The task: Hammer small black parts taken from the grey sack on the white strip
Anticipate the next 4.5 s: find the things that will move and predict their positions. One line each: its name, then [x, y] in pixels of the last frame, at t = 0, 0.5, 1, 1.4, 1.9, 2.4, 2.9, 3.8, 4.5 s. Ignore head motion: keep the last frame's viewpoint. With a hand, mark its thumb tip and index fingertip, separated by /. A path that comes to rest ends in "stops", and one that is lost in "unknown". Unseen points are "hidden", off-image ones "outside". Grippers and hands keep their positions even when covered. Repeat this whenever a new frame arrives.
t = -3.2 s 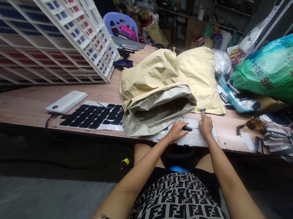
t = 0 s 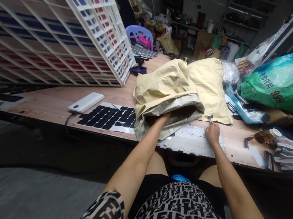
small yellow-tipped hammer: [210, 122] [210, 121] [210, 121] [210, 122] [212, 122] [206, 147] [208, 139] [212, 128] [211, 128]
right hand: [209, 127]/[211, 123] [209, 127]/[211, 123] [208, 127]/[210, 123] [208, 127]/[211, 123] [212, 127]/[211, 125] [207, 153]/[206, 147] unknown

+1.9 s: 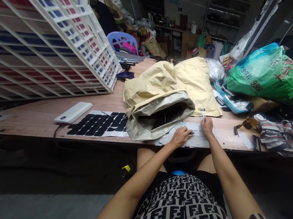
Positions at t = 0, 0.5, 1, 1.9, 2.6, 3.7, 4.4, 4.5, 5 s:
small yellow-tipped hammer: [203, 116] [199, 138] [201, 131] [203, 121] [202, 121] [202, 121] [199, 135] [199, 136] [193, 136]
left hand: [190, 134]/[192, 130] [187, 138]/[187, 134] stops
right hand: [204, 120]/[203, 118] [200, 143]/[199, 138] unknown

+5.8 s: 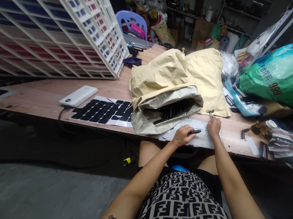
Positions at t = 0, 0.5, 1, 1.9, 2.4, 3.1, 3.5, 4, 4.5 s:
small yellow-tipped hammer: [211, 116] [211, 115] [211, 116] [211, 118] [210, 129] [197, 136] [209, 118] [210, 116] [211, 116]
small black part: hidden hidden hidden [193, 131] [193, 130] [191, 130] [193, 130] [198, 158] hidden
left hand: [195, 136]/[195, 133] [185, 151]/[183, 150] [164, 122]/[166, 119] [191, 133]/[193, 128] [191, 132]/[192, 130] [191, 132]/[192, 129] [191, 132]/[192, 129] [194, 157]/[195, 153] [186, 153]/[187, 153]
right hand: [212, 121]/[212, 116] [211, 121]/[212, 116] [211, 121]/[212, 116] [211, 122]/[211, 120] [211, 134]/[209, 128] [200, 143]/[197, 135] [210, 124]/[209, 118] [211, 121]/[211, 116] [211, 121]/[212, 116]

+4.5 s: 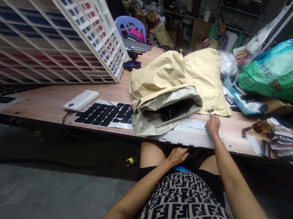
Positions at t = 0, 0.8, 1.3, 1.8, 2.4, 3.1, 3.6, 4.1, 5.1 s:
small yellow-tipped hammer: [211, 115] [211, 115] [210, 116] [205, 134] [200, 134] [210, 115] stops
small black part: hidden [172, 116] [195, 129] [194, 129] [193, 128] [195, 129] [199, 158] hidden hidden
left hand: [187, 153]/[188, 152] [174, 118]/[173, 117] [193, 131]/[194, 128] [193, 131]/[195, 128] [194, 131]/[195, 128] [194, 131]/[195, 128] [194, 156]/[197, 154] unknown
right hand: [211, 120]/[212, 115] [210, 120]/[211, 116] [211, 120]/[211, 117] [206, 141]/[205, 133] [202, 141]/[199, 132] [211, 120]/[211, 115] stops

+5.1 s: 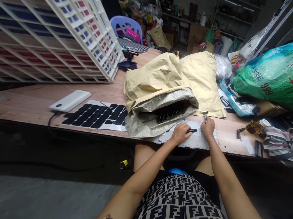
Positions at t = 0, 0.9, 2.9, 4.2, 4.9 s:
small yellow-tipped hammer: [205, 117] [200, 135] [205, 117] [205, 118] [199, 135]
left hand: [191, 133]/[190, 130] [189, 131]/[190, 129] [183, 158]/[186, 155] [189, 132]/[190, 129] [190, 131]/[191, 129]
right hand: [205, 122]/[207, 117] [201, 141]/[200, 133] [205, 122]/[206, 117] [206, 122]/[206, 118] [201, 142]/[199, 134]

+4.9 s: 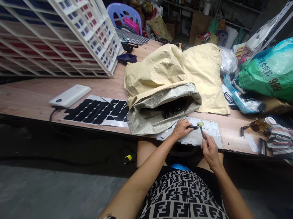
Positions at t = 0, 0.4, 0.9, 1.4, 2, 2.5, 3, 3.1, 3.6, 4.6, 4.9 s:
small yellow-tipped hammer: [202, 133] [197, 133] [210, 114] [209, 114] [209, 114] [209, 114] [209, 114] [209, 114] [208, 131] [203, 122] [208, 113]
small black part: [192, 127] [190, 126] [192, 127] [198, 159] hidden hidden hidden hidden hidden hidden hidden
left hand: [192, 129]/[193, 126] [192, 129]/[193, 126] [193, 129]/[193, 127] [195, 158]/[196, 154] [189, 154]/[191, 153] [166, 116]/[164, 115] [193, 131]/[193, 128] stops
right hand: [204, 140]/[202, 132] [199, 140]/[197, 132] [211, 118]/[211, 113] [209, 118]/[210, 113] [209, 119]/[210, 113] [208, 119]/[210, 114] [208, 119]/[210, 114] [208, 119]/[210, 114] [208, 135]/[208, 128] [205, 127]/[203, 121] [210, 117]/[210, 112]

